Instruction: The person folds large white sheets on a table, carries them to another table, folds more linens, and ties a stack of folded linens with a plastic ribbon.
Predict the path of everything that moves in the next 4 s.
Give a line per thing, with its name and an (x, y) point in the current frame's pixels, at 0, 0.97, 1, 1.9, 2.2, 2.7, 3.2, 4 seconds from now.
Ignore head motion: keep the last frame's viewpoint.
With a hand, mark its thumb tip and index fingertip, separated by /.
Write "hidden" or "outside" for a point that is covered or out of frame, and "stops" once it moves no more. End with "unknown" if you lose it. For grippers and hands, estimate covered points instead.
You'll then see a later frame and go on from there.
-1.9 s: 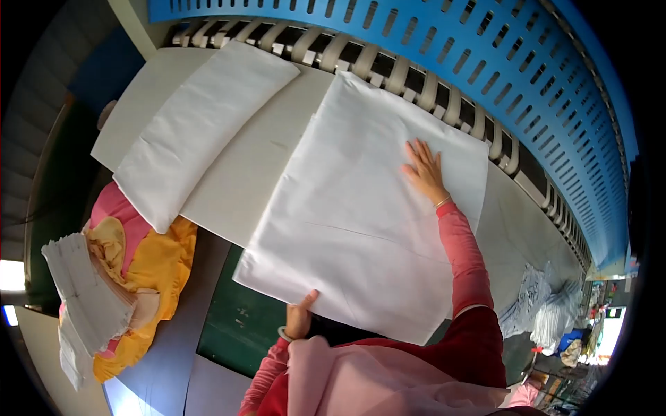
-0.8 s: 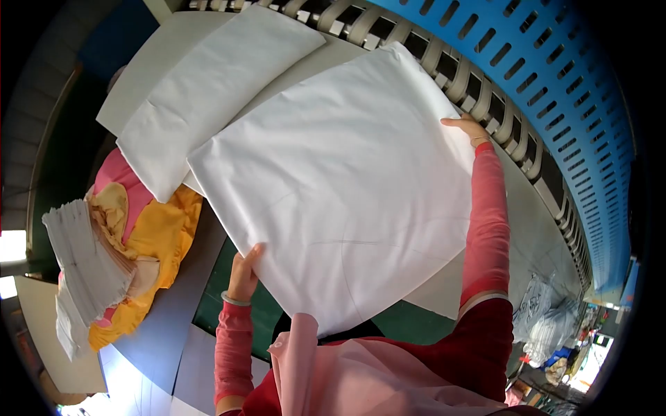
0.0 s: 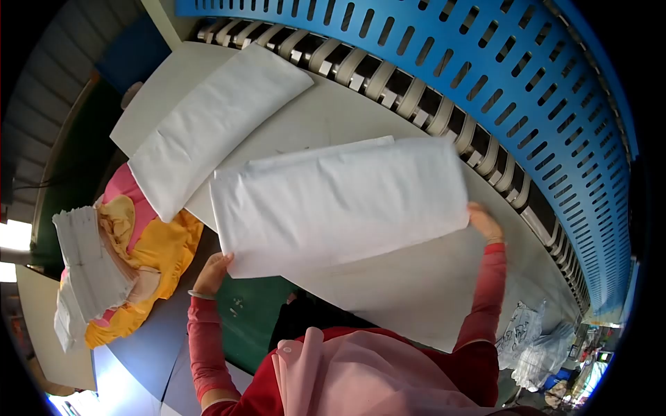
large white sheet: (341, 206) (347, 202) (347, 201) (301, 215) (184, 113) (204, 127) (209, 137) (447, 408)
left hand: (224, 254)/(235, 253) (318, 201)/(315, 172) (315, 197)/(310, 168) (169, 265)/(177, 250) (90, 227)/(95, 217) (151, 207)/(160, 204) (136, 218)/(147, 213) (459, 279)/(456, 285)
right hand: (470, 209)/(467, 207) (364, 187)/(364, 159) (365, 185)/(365, 156) (465, 132)/(453, 132) (331, 18)/(325, 22) (301, 74)/(301, 81) (307, 99)/(308, 100) outside

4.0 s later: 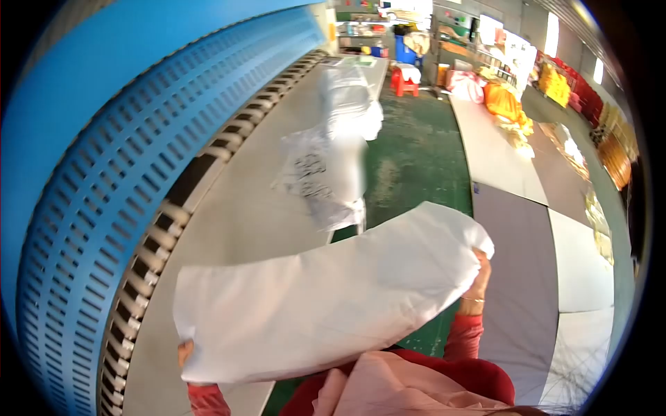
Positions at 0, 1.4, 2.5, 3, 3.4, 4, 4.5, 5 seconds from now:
large white sheet: (333, 302) (454, 92) (400, 48) (377, 40) (361, 36) (335, 31) (317, 24) (311, 35)
left hand: (188, 333)/(196, 332) (424, 58)/(426, 61) (379, 34)/(381, 35) (357, 30)/(359, 31) (344, 27)/(345, 28) (320, 26)/(321, 27) (306, 22)/(306, 22) (308, 32)/(308, 33)
right hand: (476, 252)/(465, 248) (505, 104)/(501, 105) (430, 42)/(428, 43) (401, 33)/(400, 35) (381, 27)/(381, 28) (350, 20)/(349, 21) (330, 13)/(329, 14) (324, 26)/(324, 27)

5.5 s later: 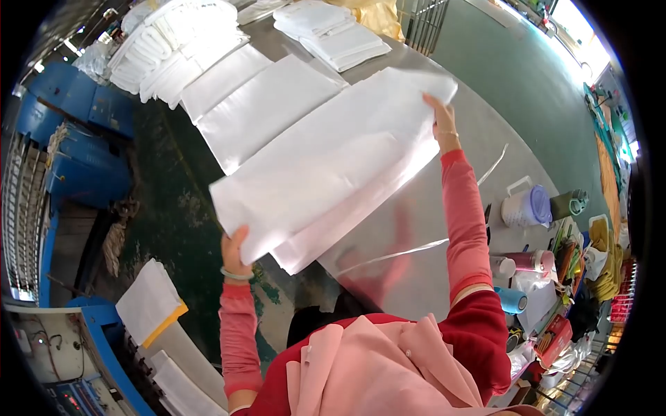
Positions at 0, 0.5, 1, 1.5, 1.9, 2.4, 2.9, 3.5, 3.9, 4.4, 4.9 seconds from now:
wide folded white linen: (184, 387) (184, 387) (184, 387) (184, 387) (184, 387) (184, 387) (199, 401) (240, 398) (235, 391) (234, 209) (333, 172)
left hand: (243, 228)/(245, 215) (276, 245)/(276, 247) (271, 248)/(272, 252) (272, 256)/(274, 259) (279, 338)/(280, 339) (252, 368)/(255, 368) (214, 410)/(214, 403) outside/(273, 411) outside (172, 340)/(163, 325) (263, 277)/(265, 279)
right hand: (427, 96)/(426, 94) (431, 129)/(431, 140) (442, 121)/(441, 121) (408, 132)/(421, 117) (259, 283)/(245, 256) (260, 276)/(253, 267) (269, 367)/(266, 358) (227, 373)/(233, 371) (220, 366)/(221, 360) (411, 166)/(412, 142) (391, 150)/(410, 130)

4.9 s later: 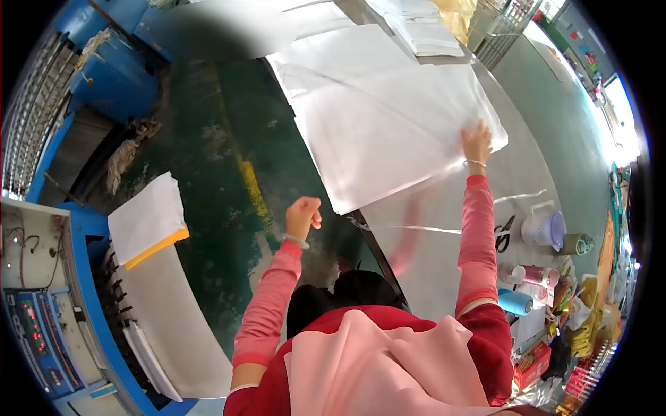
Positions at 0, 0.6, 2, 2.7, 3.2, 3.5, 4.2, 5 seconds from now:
small folded white linen: (152, 362) (152, 362) (206, 327) (219, 114) outside (288, 11) (297, 26) (297, 26)
left hand: (319, 203)/(318, 206) (250, 359)/(252, 357) (230, 386)/(230, 380) (150, 187)/(154, 172) (198, 24)/(201, 18) (251, 30)/(253, 24) (241, 32)/(245, 31) unknown
right hand: (462, 130)/(481, 120) (301, 198)/(294, 184) (198, 299)/(201, 295) (237, 64)/(246, 51) outside (344, 9)/(350, 11) (348, 20)/(351, 15) unknown

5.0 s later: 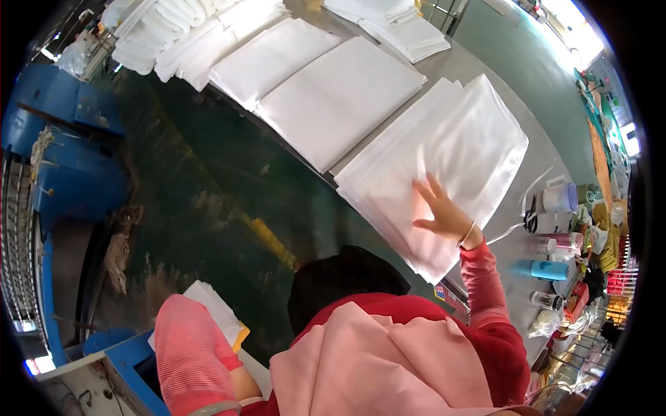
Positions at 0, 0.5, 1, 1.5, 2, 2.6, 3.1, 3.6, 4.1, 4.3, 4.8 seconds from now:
small folded white linen: outside outside outside outside outside (290, 403) (276, 318) (290, 111) (267, 41) stops

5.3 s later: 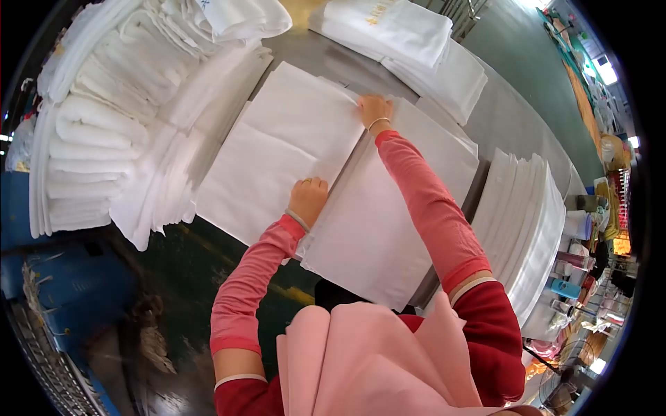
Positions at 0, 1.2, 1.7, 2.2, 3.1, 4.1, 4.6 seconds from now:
left hand: (319, 192)/(321, 190) (247, 159)/(247, 153) (226, 161)/(226, 153) (234, 143)/(233, 143) (217, 162)/(219, 161) (236, 145)/(237, 139) (211, 164)/(210, 161)
right hand: (362, 107)/(362, 106) (341, 88)/(343, 84) (290, 59)/(289, 61) (292, 63)/(290, 64) (295, 67)/(292, 71) stops

